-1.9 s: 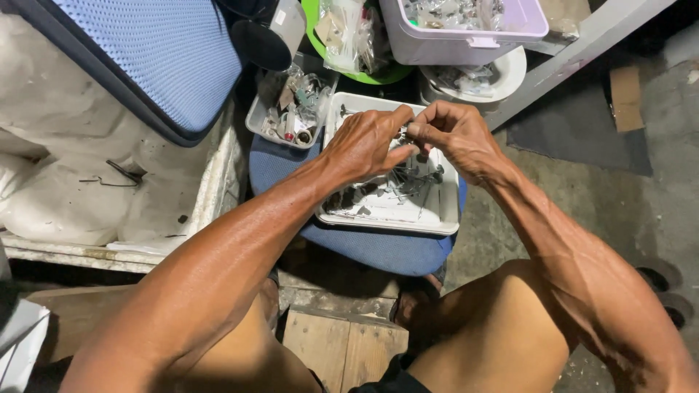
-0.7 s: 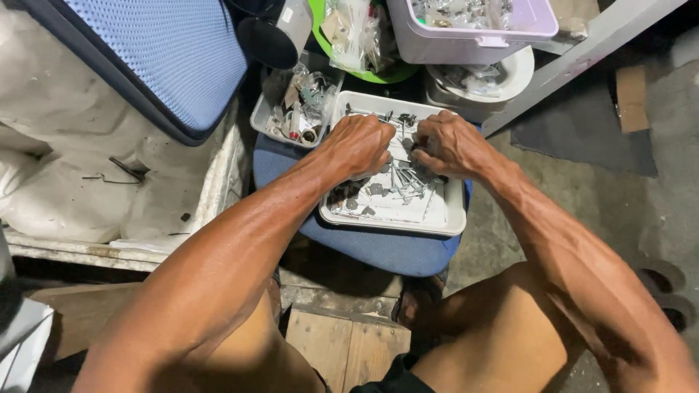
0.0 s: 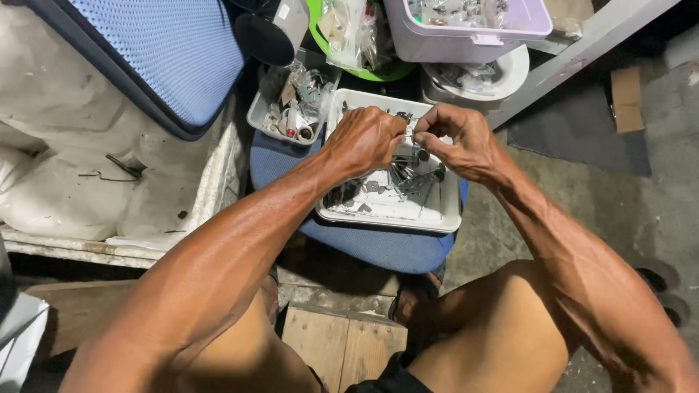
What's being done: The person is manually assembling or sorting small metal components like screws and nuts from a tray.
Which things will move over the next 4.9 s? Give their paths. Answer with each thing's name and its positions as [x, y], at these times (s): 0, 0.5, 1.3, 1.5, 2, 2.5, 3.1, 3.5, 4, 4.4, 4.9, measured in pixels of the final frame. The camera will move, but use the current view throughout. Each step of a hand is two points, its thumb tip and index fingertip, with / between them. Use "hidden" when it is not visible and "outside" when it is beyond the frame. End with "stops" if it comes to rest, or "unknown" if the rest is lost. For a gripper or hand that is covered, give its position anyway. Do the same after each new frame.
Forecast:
small metal screw with washer: hidden hidden hidden hidden [414, 127] [417, 140] [423, 128] [449, 130] hidden hidden hidden
left hand: [394, 137]/[395, 143] [402, 144]/[404, 132] [378, 161]/[380, 151] [375, 158]/[374, 153] [404, 143]/[408, 140] [399, 142]/[400, 146] [428, 142]/[425, 123] [393, 147]/[391, 132] [379, 144]/[378, 137] [376, 150]/[378, 148] [404, 146]/[398, 141]
right hand: [420, 137]/[417, 131] [420, 136]/[414, 131] [435, 134]/[425, 135] [438, 143]/[426, 135] [432, 130]/[417, 126] [429, 148]/[422, 135] [425, 127]/[429, 124] [453, 131]/[453, 132] [418, 141]/[414, 142] [412, 131]/[409, 114] [428, 132]/[426, 123]

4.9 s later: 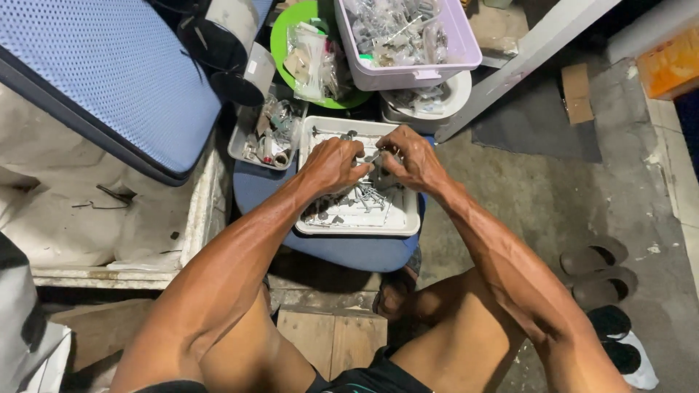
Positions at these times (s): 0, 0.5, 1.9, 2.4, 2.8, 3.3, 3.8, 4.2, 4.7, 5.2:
long silver screw: [372, 159] [383, 153] [377, 161] [365, 156] [368, 148] [370, 145] [389, 138] hidden hidden hidden
left hand: [364, 168]/[360, 162] [372, 159]/[376, 162] [364, 177]/[355, 170] [348, 161]/[347, 164] [355, 161]/[358, 163] [373, 152]/[373, 139] [354, 172]/[351, 166] [346, 154]/[341, 157] [357, 154]/[352, 149] [354, 151]/[353, 155]
right hand: [383, 155]/[381, 147] [398, 145]/[391, 142] [388, 153]/[385, 151] [380, 168]/[373, 159] [380, 148]/[375, 134] [379, 152]/[374, 146] [394, 142]/[392, 139] [400, 154]/[394, 141] [382, 139]/[385, 132] [379, 139]/[376, 127]

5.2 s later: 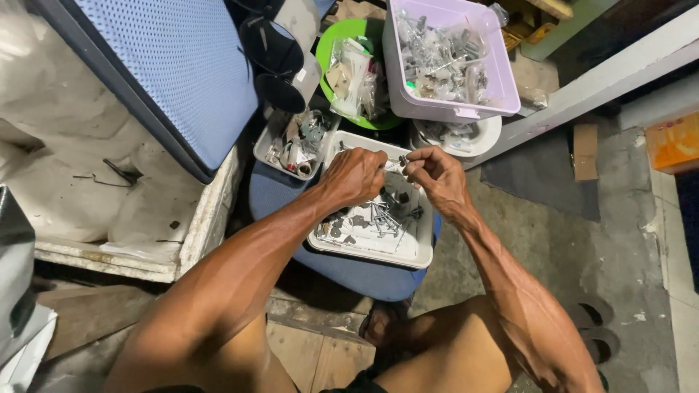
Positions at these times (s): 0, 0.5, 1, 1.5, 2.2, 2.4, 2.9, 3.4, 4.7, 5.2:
long silver screw: [398, 163] [395, 179] [388, 180] [396, 177] [387, 164] hidden hidden hidden hidden hidden
left hand: [379, 175]/[376, 178] [374, 185]/[378, 183] [375, 181]/[380, 180] [387, 181]/[374, 175] [373, 161]/[370, 163] [371, 165]/[367, 166] [375, 168]/[372, 168] [387, 163]/[388, 149] [396, 161]/[388, 161] [371, 173]/[369, 172]
right hand: [409, 169]/[408, 156] [407, 183]/[401, 175] [393, 187]/[393, 180] [403, 185]/[405, 178] [391, 179]/[392, 176] [391, 174]/[395, 170] [393, 173]/[397, 167] [402, 161]/[404, 159] [415, 177]/[416, 175] [394, 192]/[397, 189]

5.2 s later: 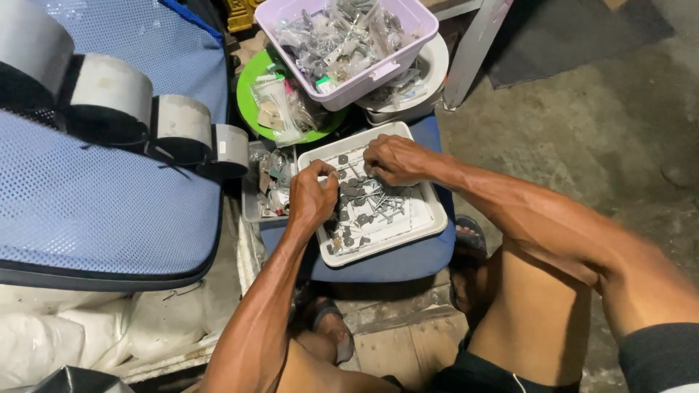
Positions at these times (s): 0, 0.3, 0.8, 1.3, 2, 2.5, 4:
silver screw with round washer: hidden [360, 173] [362, 165] [353, 167] [384, 160] hidden hidden
left hand: [338, 176]/[338, 176] [357, 183]/[360, 170] [358, 175]/[356, 179] [364, 184]/[350, 164] [358, 221]/[356, 210] [345, 224]/[342, 218] [347, 190]/[349, 181]
right hand: [375, 175]/[376, 171] [362, 170]/[364, 173] [372, 162]/[369, 166] [356, 166]/[359, 168] [389, 157]/[385, 159] [389, 167]/[383, 167] [371, 166]/[369, 150]

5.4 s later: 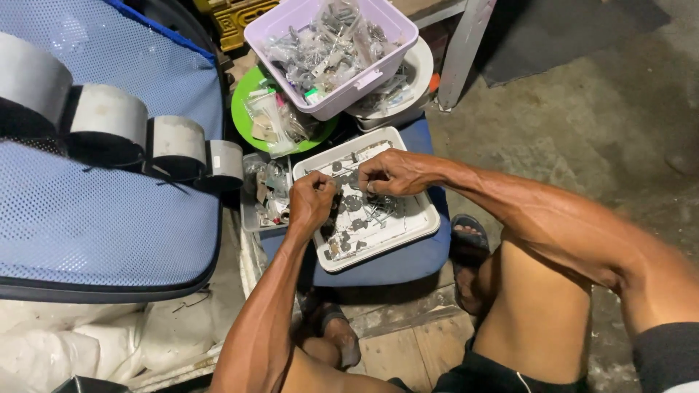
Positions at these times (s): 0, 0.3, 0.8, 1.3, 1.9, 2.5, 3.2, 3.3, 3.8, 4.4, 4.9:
silver screw with round washer: [358, 183] [345, 188] [342, 188] [345, 185] [345, 182] hidden hidden hidden hidden hidden hidden
left hand: [331, 185]/[334, 186] [334, 188]/[336, 190] [337, 189]/[332, 181] [333, 188]/[330, 180] [342, 186]/[341, 180] [347, 211]/[350, 202] [331, 190]/[334, 190] [330, 189]/[332, 189] [340, 191]/[340, 188] [354, 207]/[350, 206] [346, 191]/[343, 191]
right hand: [370, 187]/[369, 192] [362, 189]/[364, 197] [359, 190]/[362, 195] [358, 185]/[360, 192] [355, 182]/[346, 177] [370, 190]/[369, 185] [368, 195]/[367, 195] [364, 191]/[362, 195] [362, 192]/[361, 194] [366, 179]/[367, 173] [358, 197]/[353, 179]

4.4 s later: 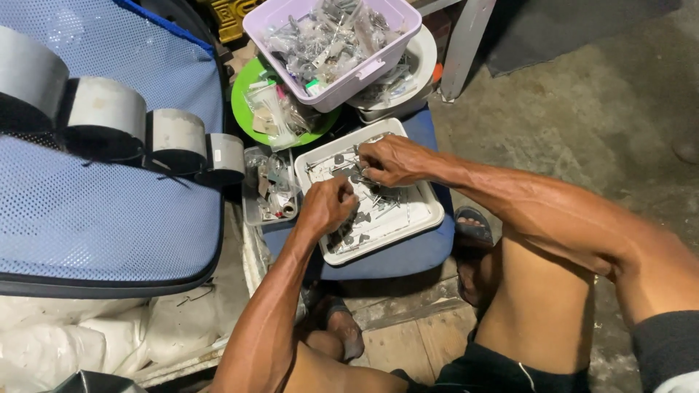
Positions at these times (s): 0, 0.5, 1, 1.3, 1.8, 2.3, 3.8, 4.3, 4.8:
silver screw with round washer: hidden [352, 186] [356, 165] [358, 170] [354, 182] [354, 181] hidden hidden hidden
left hand: [355, 202]/[351, 200] [348, 186]/[344, 185] [350, 203]/[349, 199] [350, 201]/[346, 200] [338, 182]/[339, 180] [340, 184]/[342, 182] [341, 190]/[343, 184] [349, 190]/[352, 186] [338, 182]/[340, 177]
right hand: [367, 173]/[369, 166] [359, 191]/[354, 173] [362, 169]/[361, 161] [362, 172]/[361, 166] [363, 182]/[356, 182] [362, 183]/[355, 182] [363, 185]/[372, 185] [361, 186]/[368, 187] [353, 184]/[349, 178]

